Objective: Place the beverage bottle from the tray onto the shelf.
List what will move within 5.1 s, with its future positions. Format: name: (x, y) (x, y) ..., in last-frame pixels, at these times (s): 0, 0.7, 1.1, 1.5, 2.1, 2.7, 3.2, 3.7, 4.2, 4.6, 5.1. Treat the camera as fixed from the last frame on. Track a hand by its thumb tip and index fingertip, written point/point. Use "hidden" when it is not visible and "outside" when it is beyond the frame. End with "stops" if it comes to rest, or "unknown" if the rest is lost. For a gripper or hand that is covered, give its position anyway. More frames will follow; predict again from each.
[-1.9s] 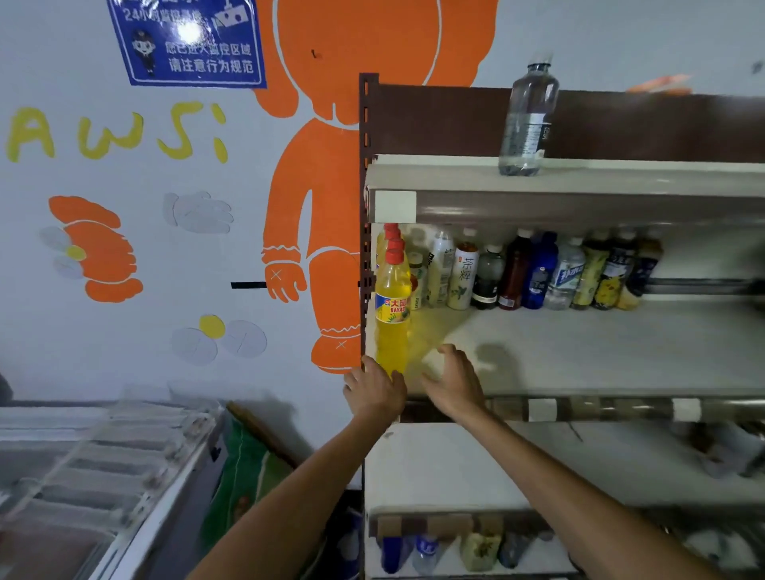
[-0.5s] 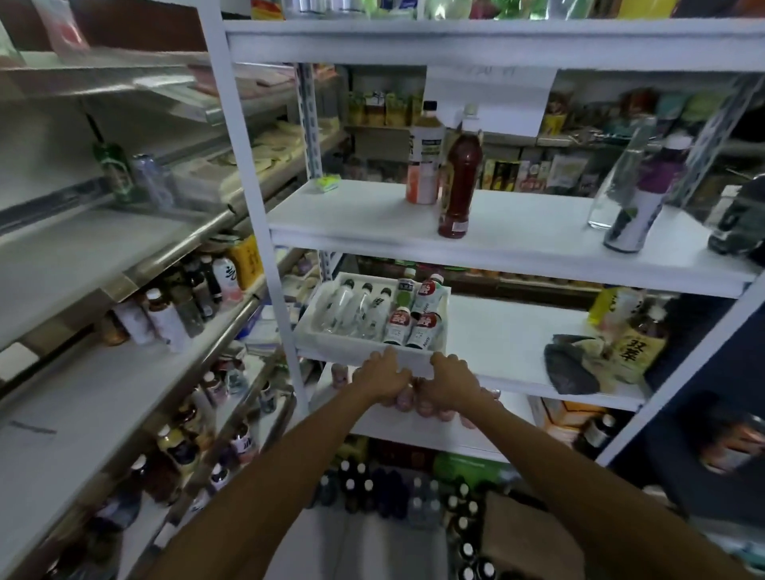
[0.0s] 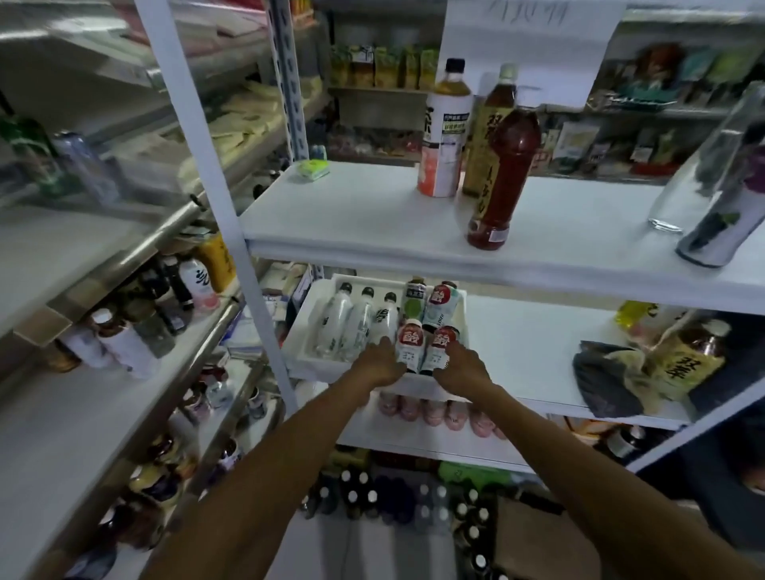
small white bottle with red round logo: (410, 344) (414, 337) (414, 337) (423, 331) (385, 331) (221, 358) outside hidden hidden hidden hidden
small white bottle with red round logo: (440, 348) (439, 351) (440, 345) (454, 332) (425, 335) (288, 334) outside hidden hidden hidden hidden
left hand: (405, 364)/(386, 347) (424, 351)/(414, 333) (420, 355)/(407, 328) (429, 352)/(411, 320) (407, 345)/(372, 314) (268, 347)/(195, 322) outside unknown
right hand: (427, 364)/(440, 345) (429, 337)/(448, 327) (426, 345)/(456, 327) (433, 333)/(466, 315) (400, 346)/(434, 306) (263, 371)/(293, 302) outside unknown

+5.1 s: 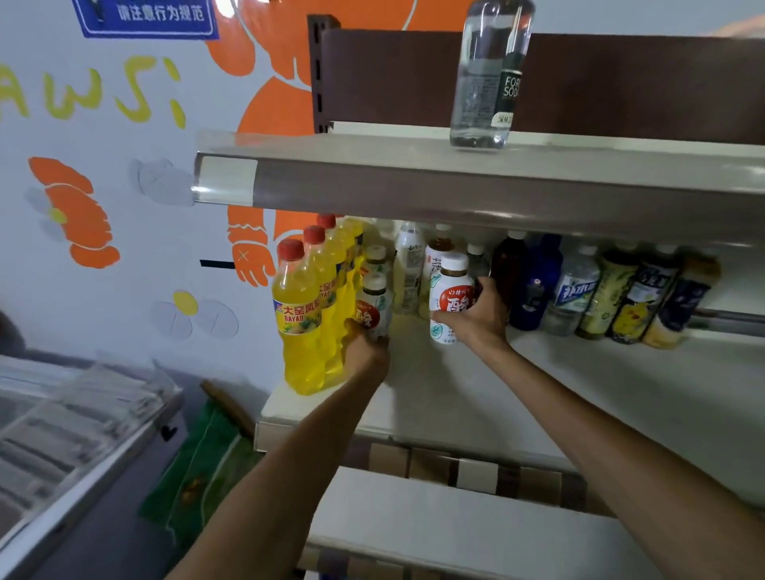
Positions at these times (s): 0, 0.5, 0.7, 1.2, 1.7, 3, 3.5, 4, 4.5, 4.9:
small white bottle with red round logo: (372, 311) (370, 290) (365, 289) (346, 288) (346, 288) (346, 288) hidden hidden hidden hidden
small white bottle with red round logo: (452, 298) (472, 298) (471, 307) (396, 309) (357, 314) stops
left hand: (386, 335)/(358, 325) (382, 314)/(355, 306) (373, 313)/(350, 307) (386, 365)/(379, 356) (376, 379)/(367, 377) (527, 453)/(522, 402) outside unknown
right hand: (431, 315)/(466, 286) (454, 316)/(489, 286) (456, 325)/(488, 290) (380, 329)/(418, 295) (342, 329)/(385, 303) (568, 456)/(587, 429) outside unknown

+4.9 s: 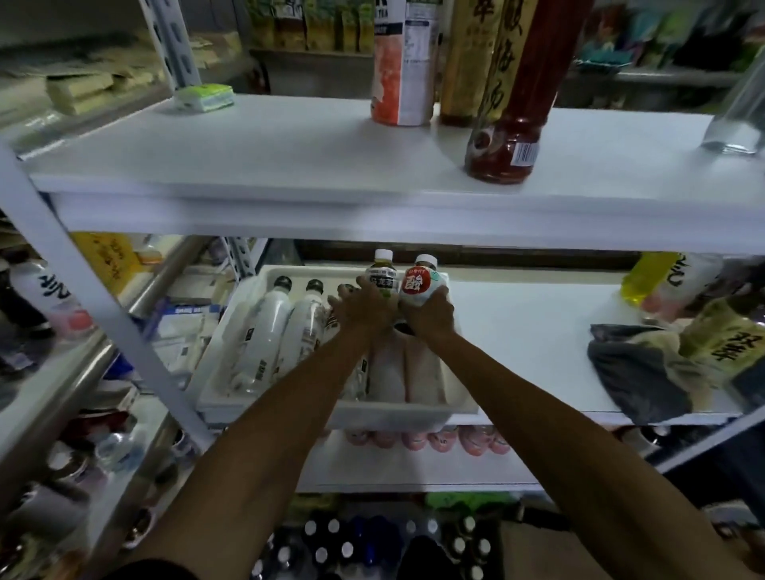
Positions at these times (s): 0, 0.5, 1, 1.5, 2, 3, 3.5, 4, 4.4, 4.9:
small oolong tea bottle: (381, 282) (395, 277) (402, 404) (194, 572) hidden hidden hidden hidden hidden hidden
small white bottle with red round logo: (418, 288) (433, 283) (464, 399) (390, 507) hidden hidden hidden hidden hidden hidden
left hand: (396, 293)/(361, 284) (406, 283)/(371, 273) (421, 403)/(380, 388) (315, 527)/(195, 470) unknown
right hand: (395, 298)/(431, 286) (408, 296)/(450, 286) (427, 418)/(479, 387) outside/(417, 444) unknown

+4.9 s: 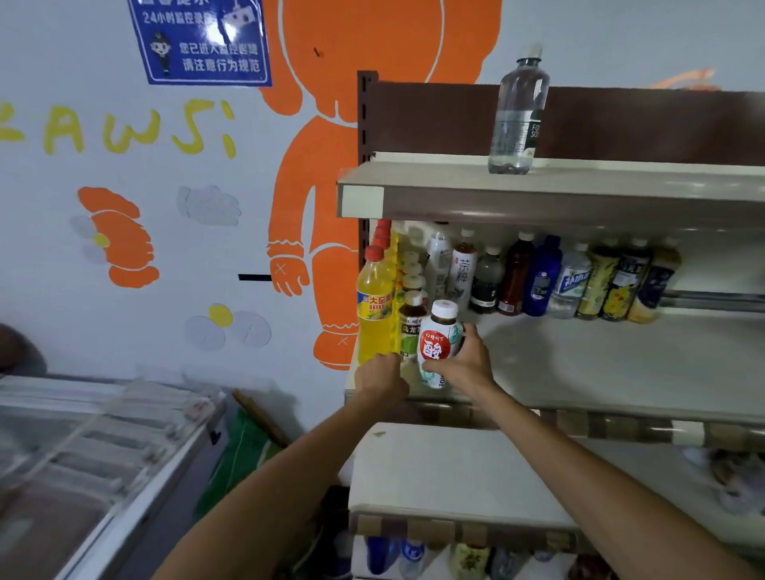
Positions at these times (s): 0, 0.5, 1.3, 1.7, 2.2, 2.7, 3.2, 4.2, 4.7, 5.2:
small white bottle with red round logo: (439, 343) (413, 348) stops
left hand: (395, 376)/(393, 371) (386, 400)/(377, 385) (380, 391)/(373, 374) (386, 388)/(389, 370) (530, 462)/(526, 427) outside outside outside outside outside
right hand: (422, 366)/(449, 334) (396, 372)/(424, 339) (395, 379)/(427, 356) (450, 398)/(459, 367) (598, 494)/(610, 459) outside unknown

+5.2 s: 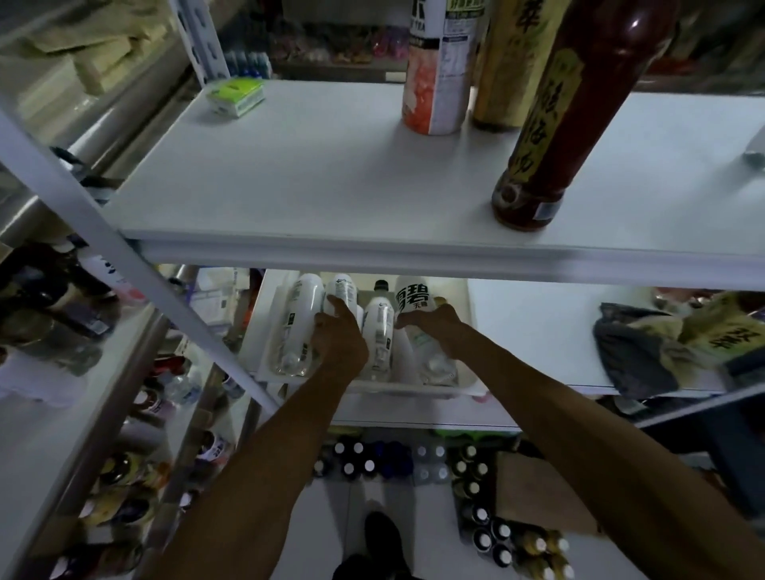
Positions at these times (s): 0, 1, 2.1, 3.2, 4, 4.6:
clear Sprite bottle with white label and black cap: (341, 313) (340, 463) outside hidden hidden hidden
clear Sprite bottle with white label and black cap: (423, 325) (421, 442) outside hidden hidden hidden
left hand: (360, 337)/(326, 295) (389, 455)/(340, 427) outside unknown
right hand: (391, 322)/(409, 312) (388, 490)/(406, 442) outside/(329, 569) unknown

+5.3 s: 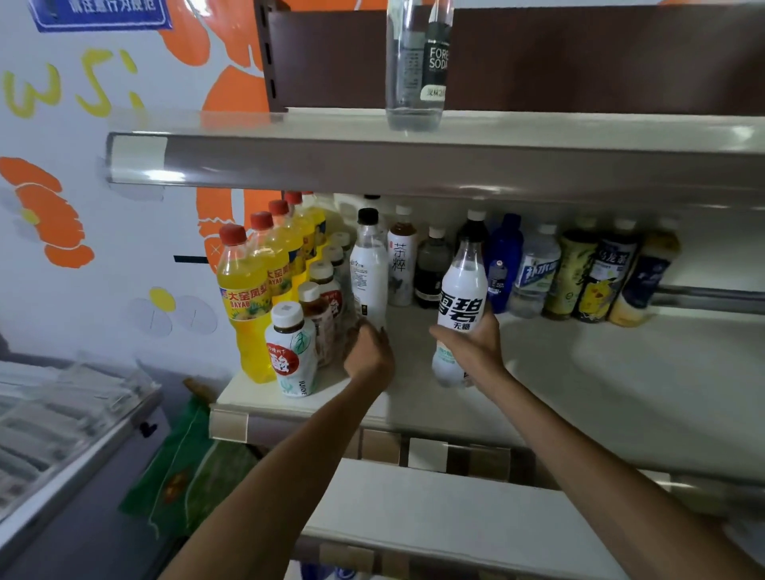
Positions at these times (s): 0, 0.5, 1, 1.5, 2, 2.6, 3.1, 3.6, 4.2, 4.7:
clear Sprite bottle with white label and black cap: (368, 281) (372, 264) (365, 260) (328, 240) (328, 240) (328, 240) hidden hidden hidden hidden
clear Sprite bottle with white label and black cap: (460, 309) (459, 310) (458, 312) (431, 301) (366, 273) (351, 274) stops
left hand: (380, 329)/(372, 333) (370, 291)/(363, 305) (367, 306)/(360, 315) (376, 360)/(370, 361) (378, 359)/(373, 361) (378, 359)/(374, 361) (377, 360)/(376, 359) (376, 360)/(376, 357) (382, 365)/(374, 361) (417, 404)/(411, 388)
right hand: (431, 331)/(456, 308) (429, 339)/(456, 308) (424, 342)/(457, 311) (411, 351)/(437, 318) (352, 316)/(382, 290) (334, 315)/(372, 292) (334, 341)/(369, 312) (343, 341)/(359, 315) (396, 355)/(403, 340) (446, 412)/(455, 405)

